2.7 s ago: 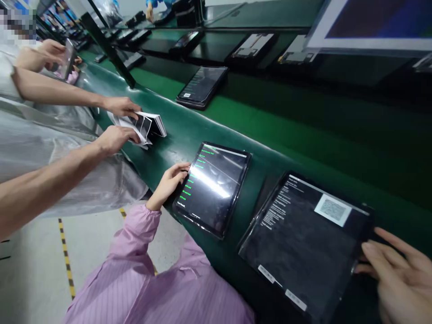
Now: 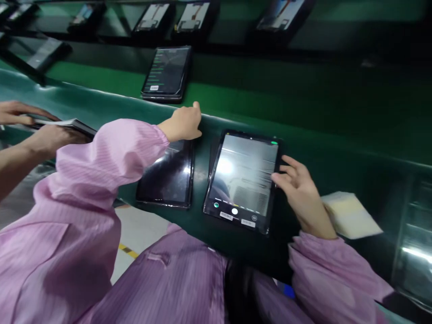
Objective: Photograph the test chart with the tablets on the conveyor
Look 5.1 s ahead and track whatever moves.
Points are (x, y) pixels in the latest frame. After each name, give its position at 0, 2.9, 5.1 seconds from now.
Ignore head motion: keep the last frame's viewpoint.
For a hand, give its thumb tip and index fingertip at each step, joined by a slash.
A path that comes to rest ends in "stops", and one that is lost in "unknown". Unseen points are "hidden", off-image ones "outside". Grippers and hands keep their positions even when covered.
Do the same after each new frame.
left hand: (198, 137)/(200, 113) (273, 214)/(185, 109) (238, 212)/(215, 172)

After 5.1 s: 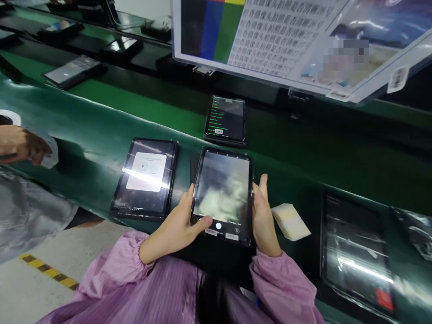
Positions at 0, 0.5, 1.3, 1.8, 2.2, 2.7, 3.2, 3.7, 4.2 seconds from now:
black tablet with two bottom labels: (223, 195) (218, 197) (218, 200) (218, 198) (218, 198) (215, 200) (207, 205) (219, 197) (220, 198)
white foam block: (291, 221) (291, 221) (263, 206) (259, 206) (257, 206) (300, 222) stops
left hand: (210, 216)/(193, 182) (206, 217)/(191, 187) (208, 222)/(188, 184) (211, 224)/(186, 182) (206, 235)/(188, 183) (198, 223)/(184, 188) (197, 222)/(186, 189) (204, 220)/(189, 185) (192, 215)/(188, 187)

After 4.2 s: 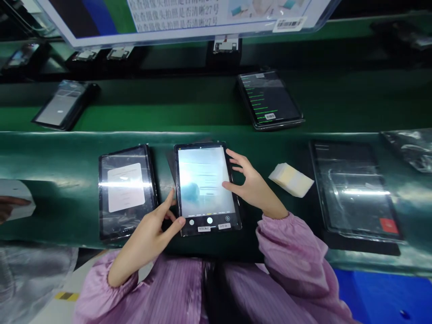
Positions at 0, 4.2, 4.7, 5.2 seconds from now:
black tablet with two bottom labels: (206, 187) (270, 94) stops
black tablet: (127, 191) (127, 191) (136, 187) (143, 185)
right hand: (223, 181)/(225, 151) (253, 164)/(249, 155) (242, 160)/(241, 152) unknown

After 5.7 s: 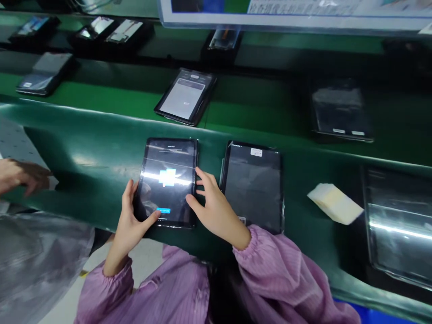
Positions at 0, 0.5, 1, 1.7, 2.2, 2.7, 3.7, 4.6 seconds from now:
black tablet: (167, 181) (168, 185) hidden hidden hidden (229, 148) (172, 185) (172, 183)
white foam block: (335, 203) (335, 203) (335, 203) (335, 203) (335, 203) (335, 203) (259, 179) (207, 181)
left hand: (159, 209)/(130, 180) (145, 211)/(124, 181) unknown
right hand: (188, 195)/(192, 167) (203, 182)/(196, 165) unknown

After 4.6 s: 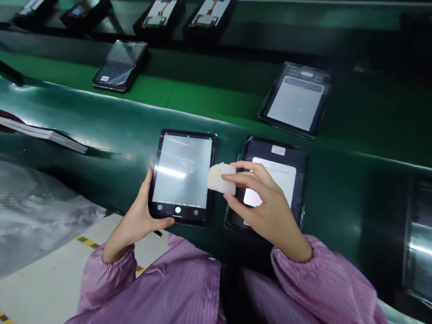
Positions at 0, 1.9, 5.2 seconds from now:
black tablet: (184, 176) (185, 183) (326, 72)
black tablet: (296, 99) (296, 99) (379, 153)
white foam block: (222, 178) (380, 223) (380, 223)
left hand: (174, 215)/(147, 168) (168, 170)/(180, 173) (302, 81)/(299, 93)

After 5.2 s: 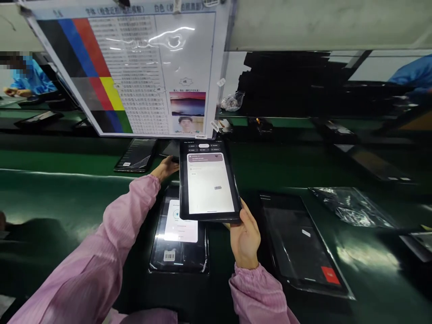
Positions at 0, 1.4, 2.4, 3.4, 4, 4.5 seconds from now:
black tablet: (171, 150) (158, 158) stops
black tablet with top and bottom labels: (180, 232) (180, 232) (180, 232) (180, 232) (180, 219) (178, 215)
black tablet: (208, 180) (112, 219) stops
left hand: (181, 151)/(186, 155) (94, 213)/(93, 198) (103, 200)/(99, 191) (123, 229)/(127, 213) (154, 239)/(153, 219) (148, 232)/(158, 222)
right hand: (242, 206)/(237, 195) (204, 203)/(209, 192) (201, 203)/(206, 192) (188, 219)/(205, 199) (183, 214)/(204, 196) (197, 203)/(206, 194)

